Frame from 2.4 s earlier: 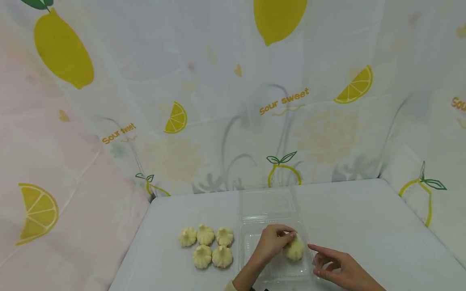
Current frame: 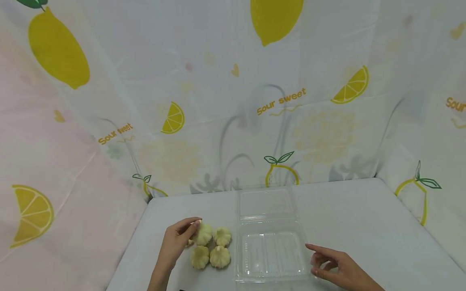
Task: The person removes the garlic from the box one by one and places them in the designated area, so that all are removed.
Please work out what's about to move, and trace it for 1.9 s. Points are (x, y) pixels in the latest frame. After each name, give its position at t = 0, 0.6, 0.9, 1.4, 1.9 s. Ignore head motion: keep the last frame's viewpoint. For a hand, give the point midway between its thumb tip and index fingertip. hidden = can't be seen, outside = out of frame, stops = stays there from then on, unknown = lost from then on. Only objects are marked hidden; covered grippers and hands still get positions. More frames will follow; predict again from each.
pale garlic bulb: (204, 234) (186, 240) (183, 244) (183, 250) (182, 257)
left hand: (195, 222) (179, 230) (176, 234) (175, 241) (178, 245)

